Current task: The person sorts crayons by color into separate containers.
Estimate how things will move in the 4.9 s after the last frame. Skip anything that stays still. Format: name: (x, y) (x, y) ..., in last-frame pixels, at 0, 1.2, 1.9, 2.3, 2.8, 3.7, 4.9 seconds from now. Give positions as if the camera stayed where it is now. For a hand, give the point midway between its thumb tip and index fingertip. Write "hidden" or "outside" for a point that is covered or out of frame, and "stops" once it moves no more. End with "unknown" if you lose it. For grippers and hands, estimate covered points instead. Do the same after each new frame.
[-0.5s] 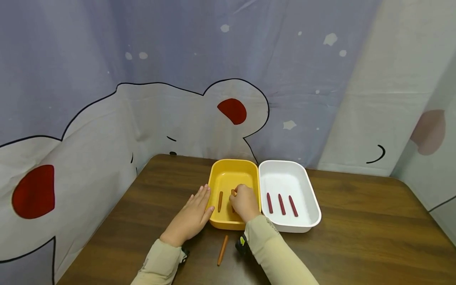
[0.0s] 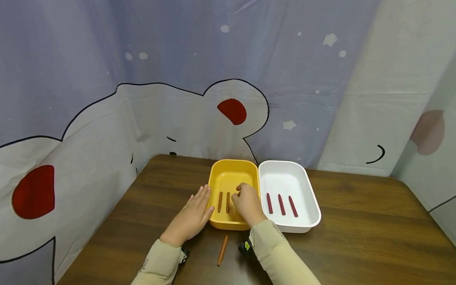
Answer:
orange crayon: (222, 250) (222, 250) (222, 250) (222, 250) (225, 250) (224, 243) (231, 229)
right hand: (233, 191) (230, 225) (224, 243) (222, 246) (223, 246) (223, 243) (224, 219)

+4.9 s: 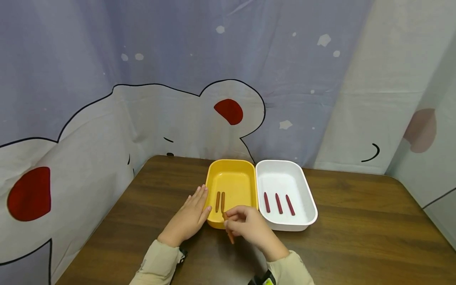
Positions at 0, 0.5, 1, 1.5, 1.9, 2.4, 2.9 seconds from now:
orange crayon: (229, 228) (231, 204) (230, 198) (232, 199) stops
right hand: (222, 218) (225, 196) (224, 190) (229, 190) (231, 191) (229, 190) (241, 189)

